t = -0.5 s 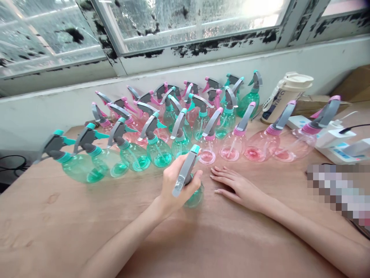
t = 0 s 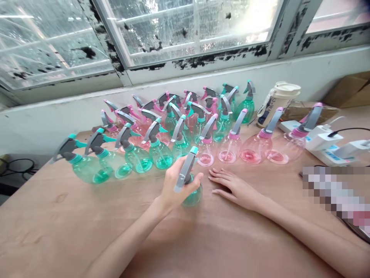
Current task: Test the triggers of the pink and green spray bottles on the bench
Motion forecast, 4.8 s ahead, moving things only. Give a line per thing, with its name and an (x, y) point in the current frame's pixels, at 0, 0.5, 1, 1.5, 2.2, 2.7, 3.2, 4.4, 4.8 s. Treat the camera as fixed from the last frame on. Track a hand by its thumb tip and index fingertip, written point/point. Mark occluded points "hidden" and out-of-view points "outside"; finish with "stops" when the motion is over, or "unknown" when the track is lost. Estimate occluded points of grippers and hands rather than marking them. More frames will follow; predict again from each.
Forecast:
green spray bottle: (191, 185) (121, 206) (52, 198) (67, 179) (59, 173) stops
green spray bottle: (86, 167) (86, 167) (86, 167) (86, 167) (86, 167) (82, 180) (95, 216) (187, 200) (187, 189)
left hand: (198, 174)/(197, 157) (121, 193)/(122, 187) (34, 184)/(47, 180) (55, 165)/(64, 164) (76, 178)/(66, 174) (85, 177)/(69, 175) (101, 214)/(86, 210) (196, 188)/(199, 172) (192, 178)/(200, 168)
right hand: (215, 192)/(207, 179) (217, 194)/(210, 182) (221, 197)/(216, 184) unknown

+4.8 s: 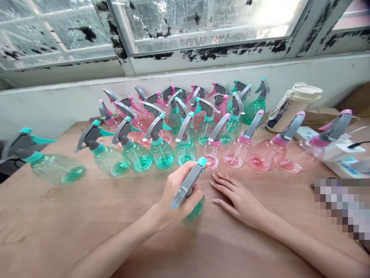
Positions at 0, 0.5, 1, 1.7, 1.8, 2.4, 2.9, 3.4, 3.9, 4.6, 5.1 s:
left hand: (198, 186)/(208, 175) (204, 181)/(205, 176) (203, 185)/(205, 174) (206, 185)/(206, 170) (206, 185)/(206, 174) (204, 185)/(204, 177) (204, 184)/(203, 177) (205, 182)/(205, 178) (201, 184)/(204, 173) stops

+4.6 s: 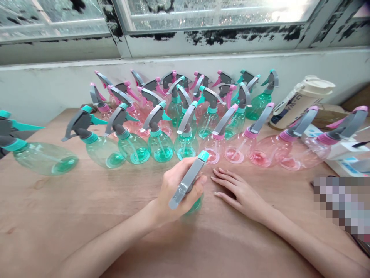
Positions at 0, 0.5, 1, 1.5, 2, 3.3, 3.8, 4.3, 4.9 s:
green spray bottle: (190, 195) (189, 194) (189, 195) (189, 195) (188, 195) (109, 211) (59, 186) (72, 163) (69, 153)
left hand: (204, 178)/(208, 164) (203, 177)/(206, 173) (203, 179)/(205, 170) (202, 179)/(205, 169) (202, 176)/(205, 175) (115, 196)/(116, 190) (44, 170)/(52, 168) (60, 149)/(58, 147) (60, 169)/(44, 160)

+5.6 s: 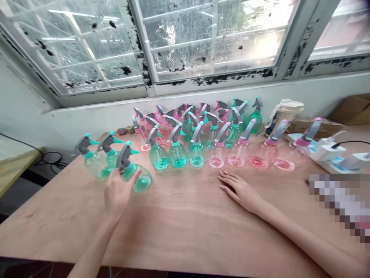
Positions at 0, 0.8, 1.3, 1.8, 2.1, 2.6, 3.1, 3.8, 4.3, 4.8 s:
green spray bottle: (135, 174) (201, 179) (202, 175) (202, 176) (204, 176) (204, 177) stops
left hand: (139, 169)/(127, 168) (211, 179)/(197, 157) (211, 162)/(213, 154) (209, 161)/(209, 164) (210, 164)/(213, 156) (210, 166)/(212, 157) (210, 165)/(213, 156) (210, 167)/(214, 158) (210, 170)/(212, 160) (211, 170)/(212, 158)
right hand: (223, 187)/(216, 178) (226, 193)/(218, 177) (226, 193)/(219, 177) (227, 193)/(219, 178) (227, 192)/(219, 178) (229, 192)/(222, 177) stops

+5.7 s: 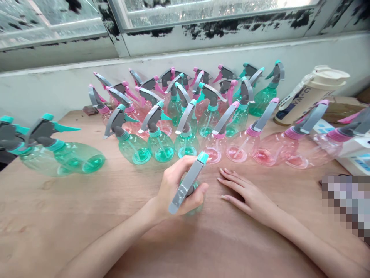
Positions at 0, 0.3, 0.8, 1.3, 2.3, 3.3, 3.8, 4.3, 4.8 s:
green spray bottle: (191, 195) (191, 195) (191, 195) (191, 195) (191, 195) (192, 195) (140, 199) (105, 163) (108, 151)
left hand: (205, 185)/(207, 167) (205, 187)/(207, 167) (203, 186)/(208, 167) (201, 180)/(204, 164) (202, 183)/(204, 167) (200, 183)/(199, 166) (143, 188)/(145, 185) (102, 149)/(103, 153) (109, 136)/(107, 138)

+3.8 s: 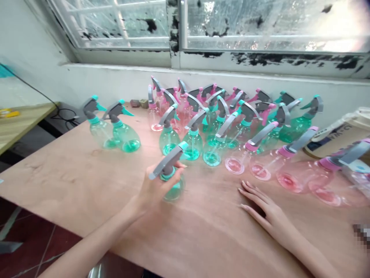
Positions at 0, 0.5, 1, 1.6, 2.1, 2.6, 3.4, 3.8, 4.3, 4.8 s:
green spray bottle: (172, 180) (145, 144) (148, 136) (146, 132) stops
green spray bottle: (169, 138) (169, 138) (169, 138) (169, 138) (169, 139) (184, 179) (218, 189) (219, 187) (218, 182) (218, 183)
left hand: (180, 169)/(181, 169) (149, 132)/(147, 135) (155, 124)/(152, 125) (153, 145)/(149, 133) (173, 135)/(166, 129) (192, 178)/(183, 168) (238, 187)/(237, 160) (239, 178)/(235, 174) (231, 171)/(236, 160) (232, 173)/(237, 161)

